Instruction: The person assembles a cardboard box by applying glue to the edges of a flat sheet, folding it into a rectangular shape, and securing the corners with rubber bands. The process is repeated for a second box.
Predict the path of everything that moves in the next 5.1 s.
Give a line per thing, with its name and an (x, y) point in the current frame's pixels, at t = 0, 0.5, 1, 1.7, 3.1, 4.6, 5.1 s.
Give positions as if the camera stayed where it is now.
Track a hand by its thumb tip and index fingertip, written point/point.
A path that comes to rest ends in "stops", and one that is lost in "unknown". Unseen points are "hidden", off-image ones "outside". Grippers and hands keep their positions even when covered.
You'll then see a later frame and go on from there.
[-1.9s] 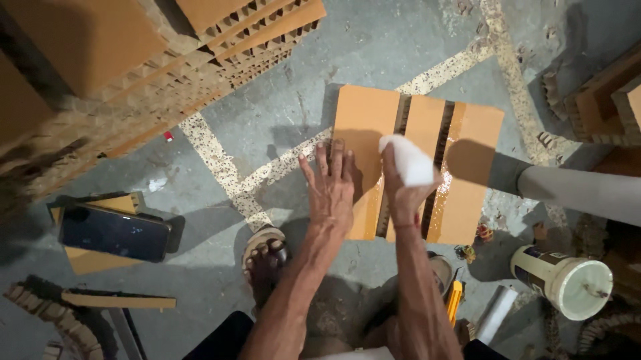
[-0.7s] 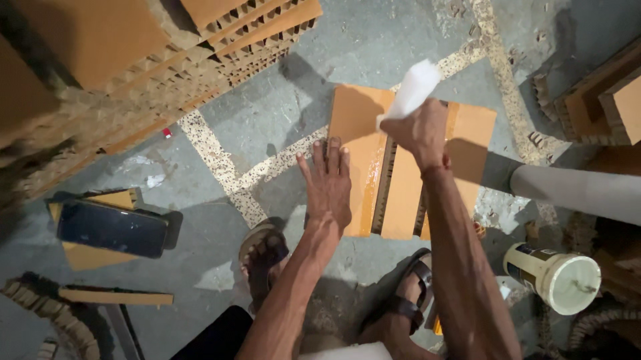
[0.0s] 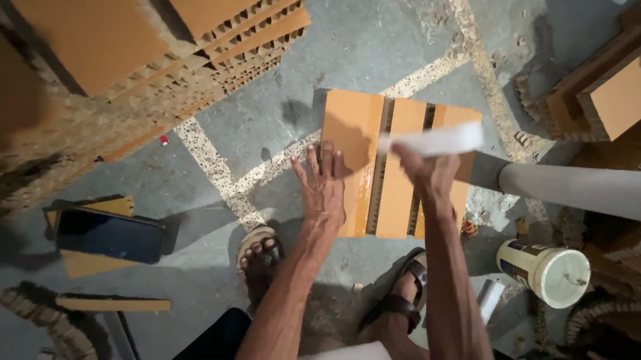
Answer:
white foam glue applicator: (433, 141) (406, 93) (391, 196) outside (613, 334) (373, 241) (381, 171)
left hand: (326, 201)/(334, 149) (327, 197)/(336, 149) (329, 201)/(336, 151) (333, 213)/(337, 153) (335, 215)/(338, 152) (323, 206)/(330, 153) (329, 198)/(331, 145)
right hand: (398, 145)/(405, 148) (385, 110)/(398, 107) (369, 203)/(383, 202) (594, 321)/(624, 335) (581, 319)/(575, 331) (357, 227)/(368, 219) (363, 160)/(372, 160)

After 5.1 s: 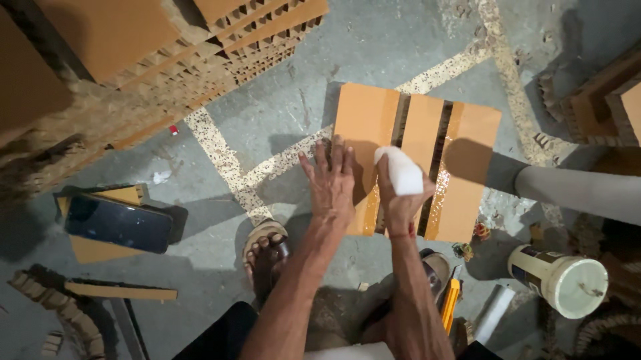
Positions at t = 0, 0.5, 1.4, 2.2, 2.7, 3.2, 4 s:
white foam glue applicator: (401, 170) (418, 89) (394, 217) (412, 246) (509, 237) (493, 266) (514, 339)
left hand: (345, 196)/(349, 142) (342, 196)/(348, 146) (340, 202)/(345, 151) (345, 204)/(350, 150) (343, 205)/(350, 152) (347, 210)/(351, 153) (338, 211)/(345, 150)
right hand: (381, 158)/(392, 158) (399, 90)/(430, 85) (373, 218)/(383, 222) (386, 254)/(395, 248) (475, 214)/(477, 211) (470, 242)/(472, 242) (527, 344)/(523, 324)

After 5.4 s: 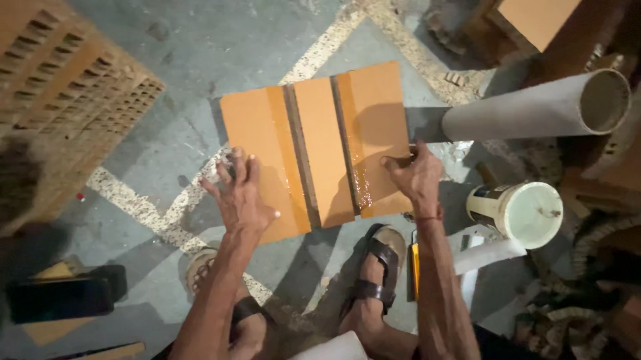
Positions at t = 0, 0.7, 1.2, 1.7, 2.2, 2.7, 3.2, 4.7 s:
grooved honeycomb cardboard sheet: (320, 152) (319, 153) (310, 155) (308, 154) (311, 152) (319, 148) (317, 141) (319, 171)
left hand: (275, 215)/(252, 159) (269, 209)/(249, 157) (265, 205)/(246, 157) (275, 202)/(238, 186) (277, 180)/(250, 161) (305, 184)/(268, 147) (318, 177)/(278, 141) (294, 202)/(273, 162)
right hand: (384, 158)/(404, 151) (356, 166)/(375, 128) (348, 167)/(364, 130) (346, 166)/(362, 129) (346, 164)/(362, 128) (345, 162)/(361, 125) (341, 162)/(356, 125) (328, 196)/(352, 167)

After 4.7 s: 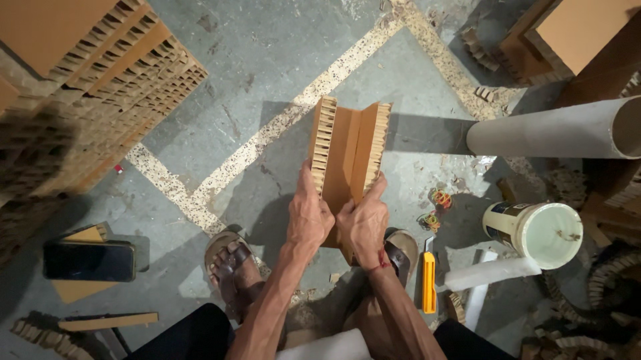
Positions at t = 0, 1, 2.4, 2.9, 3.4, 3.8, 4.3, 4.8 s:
grooved honeycomb cardboard sheet: (347, 172) (416, 127) (399, 161) (401, 166) (393, 163) (383, 171) stops
thin green rubber band: hidden hidden hidden hidden (467, 194) (483, 236) (430, 281) (338, 220)
left hand: (319, 199)/(304, 159) (382, 210)/(332, 141) (386, 214)/(328, 154) (385, 218)/(322, 152) (383, 214)/(315, 153) (372, 241)/(267, 167) (385, 281)/(388, 280) (254, 199)/(288, 76)
right hand: (352, 197)/(378, 171) (363, 199)/(405, 184) (454, 195)/(455, 197) (453, 199)/(455, 199) (473, 193)/(470, 190) (482, 230)/(472, 221) (481, 305)/(485, 283) (425, 241)/(470, 144)

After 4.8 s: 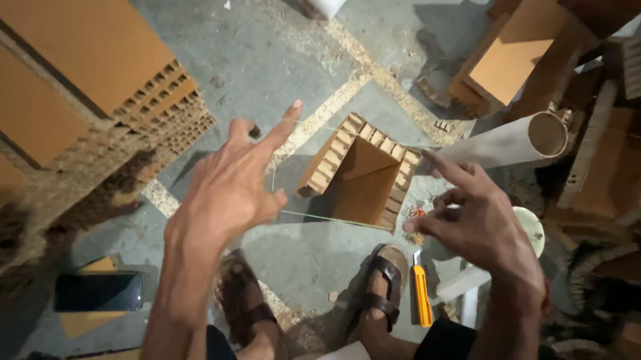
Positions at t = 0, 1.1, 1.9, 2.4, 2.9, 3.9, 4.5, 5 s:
grooved honeycomb cardboard sheet: (363, 170) (370, 168) (377, 175) (381, 175) (381, 173) (353, 182) (352, 171) (350, 173)
thin green rubber band: (335, 219) (365, 199) (376, 196) (368, 217) (371, 199) hidden (311, 210) (322, 205)
left hand: (267, 208)/(286, 114) (322, 200)/(317, 156) (398, 179)/(394, 77) (403, 179)/(396, 79) (399, 177)/(399, 80) (324, 185)/(254, 149) (295, 187)/(293, 170) (305, 209)/(298, 164)
right hand: (405, 228)/(424, 151) (403, 197)/(408, 161) (392, 198)/(399, 180) (370, 236)/(374, 237) (394, 175)/(397, 166) (379, 173)/(436, 142) (379, 168)/(435, 136) (403, 237)/(430, 183)

